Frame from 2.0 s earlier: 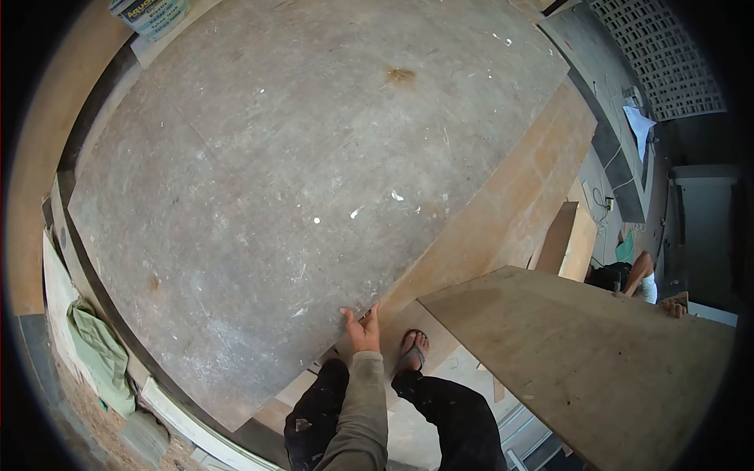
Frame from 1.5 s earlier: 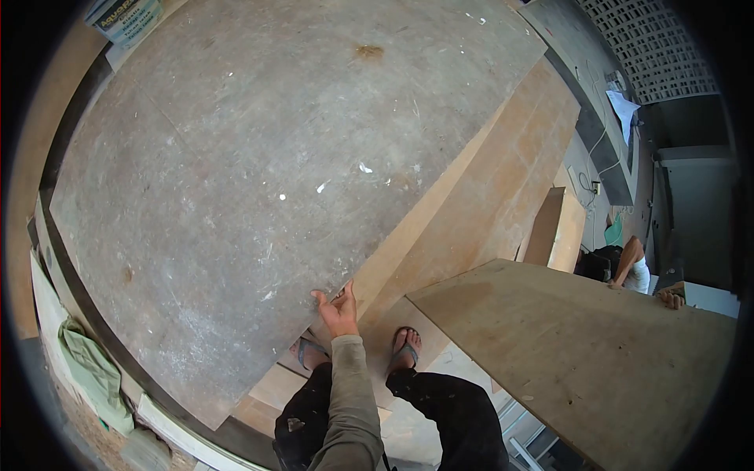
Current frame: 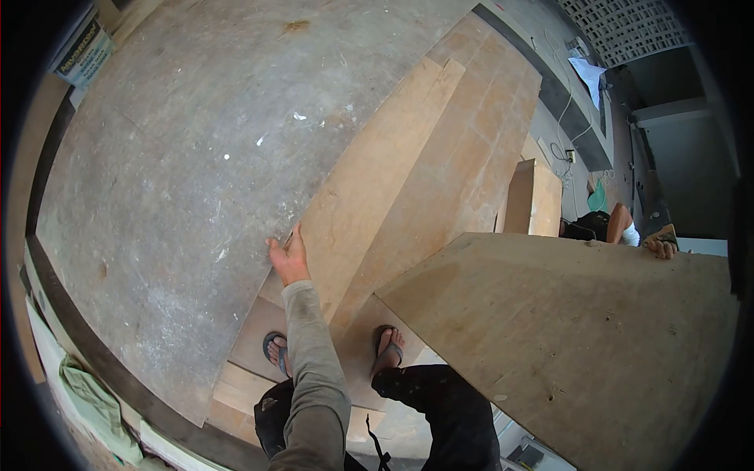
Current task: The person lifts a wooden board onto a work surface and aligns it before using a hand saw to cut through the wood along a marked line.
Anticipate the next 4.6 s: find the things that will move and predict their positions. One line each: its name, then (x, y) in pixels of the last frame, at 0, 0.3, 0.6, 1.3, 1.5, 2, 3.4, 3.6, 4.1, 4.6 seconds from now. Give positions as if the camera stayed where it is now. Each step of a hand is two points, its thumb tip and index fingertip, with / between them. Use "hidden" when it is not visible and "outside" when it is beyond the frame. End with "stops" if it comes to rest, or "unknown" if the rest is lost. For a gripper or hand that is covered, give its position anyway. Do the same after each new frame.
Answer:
large grey plywood sheet: (212, 127) (208, 134) (200, 139) (205, 128) (206, 129) (207, 128) (239, 25) stops
reddish-brown plywood board: (560, 330) (518, 307) (514, 304) (545, 319) (554, 316) (559, 317) hidden hidden hidden (332, 98)
hand saw with orange and grey handle: (662, 233) (659, 239) (663, 240) (671, 244) (665, 241) (664, 230) (706, 304) hidden (688, 77) (427, 198)
left hand: (264, 232)/(274, 218) (268, 241)/(277, 226) (260, 245)/(272, 231) (251, 252)/(266, 239) stops
right hand: (372, 273)/(398, 254) (296, 248)/(319, 221) (262, 247)/(284, 229) (362, 239)/(380, 222) (431, 233)/(439, 218) (552, 251)/(539, 236) (727, 261)/(692, 248) unknown

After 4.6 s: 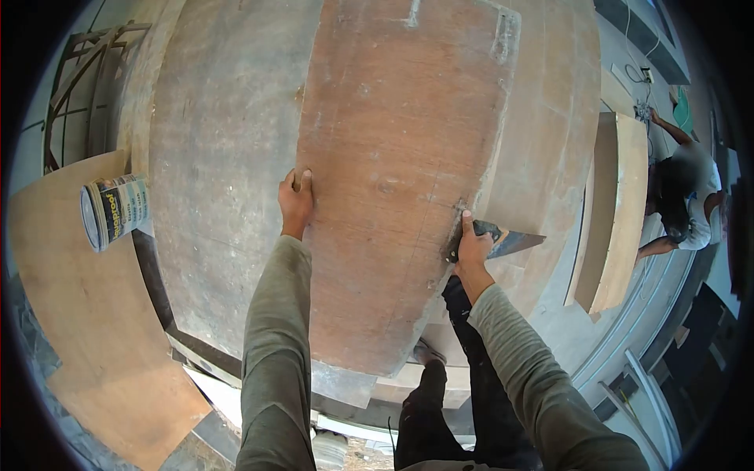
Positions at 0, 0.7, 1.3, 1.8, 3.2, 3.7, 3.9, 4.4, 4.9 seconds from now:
reddish-brown plywood board: (391, 177) (411, 161) (409, 169) (405, 168) (416, 172) (425, 175) (429, 177) stops
hand saw with orange and grey handle: (501, 241) (509, 225) (513, 196) stops
left hand: (310, 172)/(296, 168) (343, 195)/(321, 166) (347, 213)/(335, 178) (343, 220)/(335, 180) (336, 218)/(338, 178) (333, 214)/(337, 180) (337, 213)/(337, 179) (338, 214)/(336, 178) (341, 206)/(327, 172)
right hand: (462, 217)/(468, 228) (467, 199)/(476, 215) (463, 206)/(477, 212) (464, 207)/(477, 211) (463, 212)/(476, 216) stops

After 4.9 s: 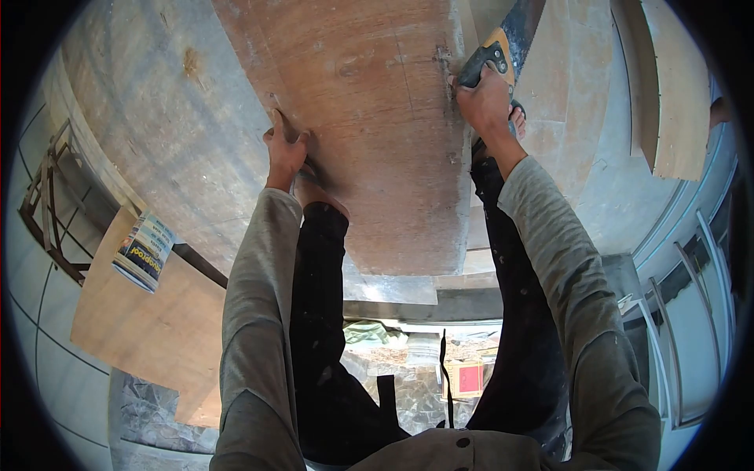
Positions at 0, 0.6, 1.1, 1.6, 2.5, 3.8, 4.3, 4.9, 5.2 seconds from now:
reddish-brown plywood board: (353, 73) (363, 67) (354, 75) (361, 71) (356, 69) outside stops
hand saw with orange and grey handle: (509, 38) (517, 25) (518, 37) (515, 39) (524, 27) hidden outside hidden hidden
right hand: (456, 79)/(470, 75) (458, 67)/(477, 65) (455, 83)/(472, 77) (454, 84)/(469, 80) (481, 89)/(489, 78) outside outside outside unknown

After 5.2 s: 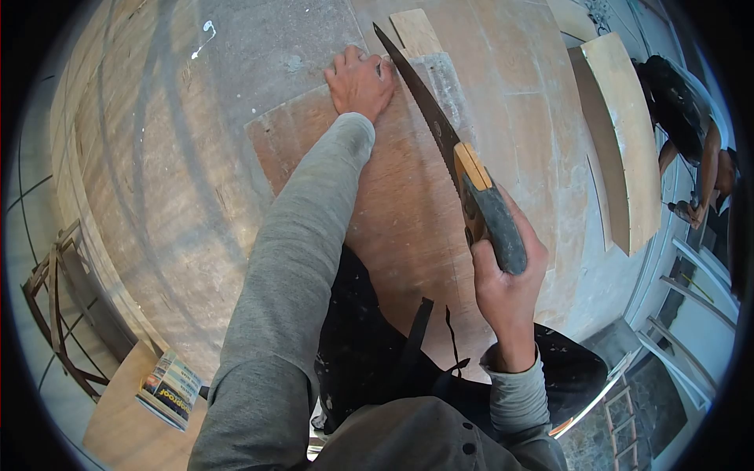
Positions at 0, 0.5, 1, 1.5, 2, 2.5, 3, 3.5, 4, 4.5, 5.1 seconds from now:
hand saw with orange and grey handle: (450, 141) (437, 123) (452, 151) (428, 104) (438, 133) (444, 133) (424, 99) (443, 142) (428, 101) (451, 161) (427, 105)
right hand: (483, 240)/(492, 185) (471, 210)/(474, 156) (485, 237)/(492, 187) (464, 174)/(466, 132) (473, 225)/(480, 176) (477, 211)/(481, 165) (463, 175)/(464, 134) (477, 225)/(484, 175) (470, 185)/(466, 144) (484, 252)/(488, 202) (465, 188)/(461, 146)

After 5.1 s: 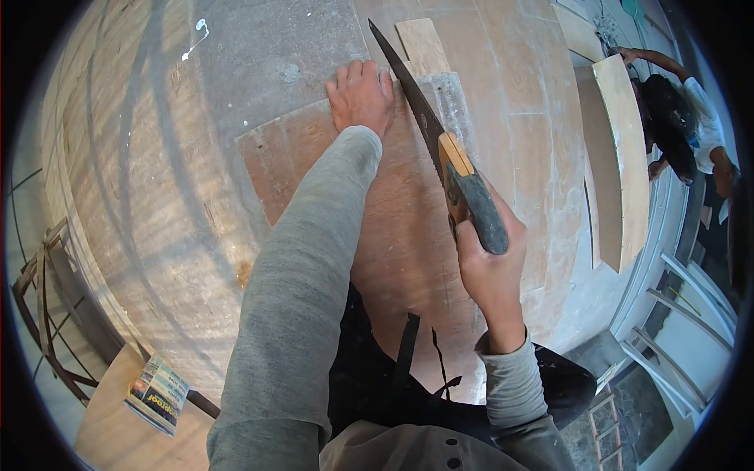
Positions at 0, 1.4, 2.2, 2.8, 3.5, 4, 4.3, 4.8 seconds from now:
hand saw with orange and grey handle: (436, 139) (432, 134) (449, 173) (436, 146) (452, 174) (463, 220) (445, 172) (471, 260)
right hand: (470, 232)/(468, 186) (469, 231)/(466, 183) (473, 269)/(479, 223) (466, 225)/(465, 187) (488, 267)/(486, 220) (492, 314)/(493, 271) (474, 272)/(469, 233) (493, 337)/(495, 295)

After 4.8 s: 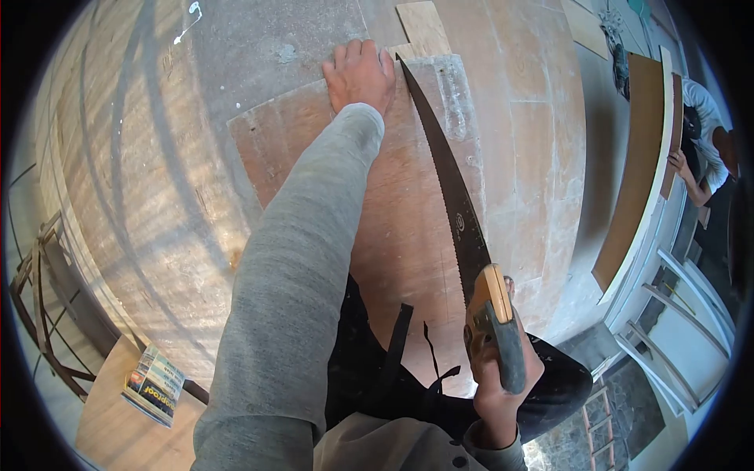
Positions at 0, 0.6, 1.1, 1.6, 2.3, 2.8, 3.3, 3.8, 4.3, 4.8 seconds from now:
hand saw with orange and grey handle: (471, 247) (446, 166) (471, 263) (442, 153) (441, 172) (460, 208) (464, 244) (435, 142) (453, 255) (459, 193)
right hand: (493, 328)/(495, 284) (472, 259)/(472, 221) (494, 353)/(503, 308) (467, 238)/(469, 199) (464, 256)/(467, 222) (484, 295)/(484, 258) (481, 326)/(486, 290) (452, 220)/(452, 209) (474, 323)/(486, 281) (479, 274)/(479, 243)

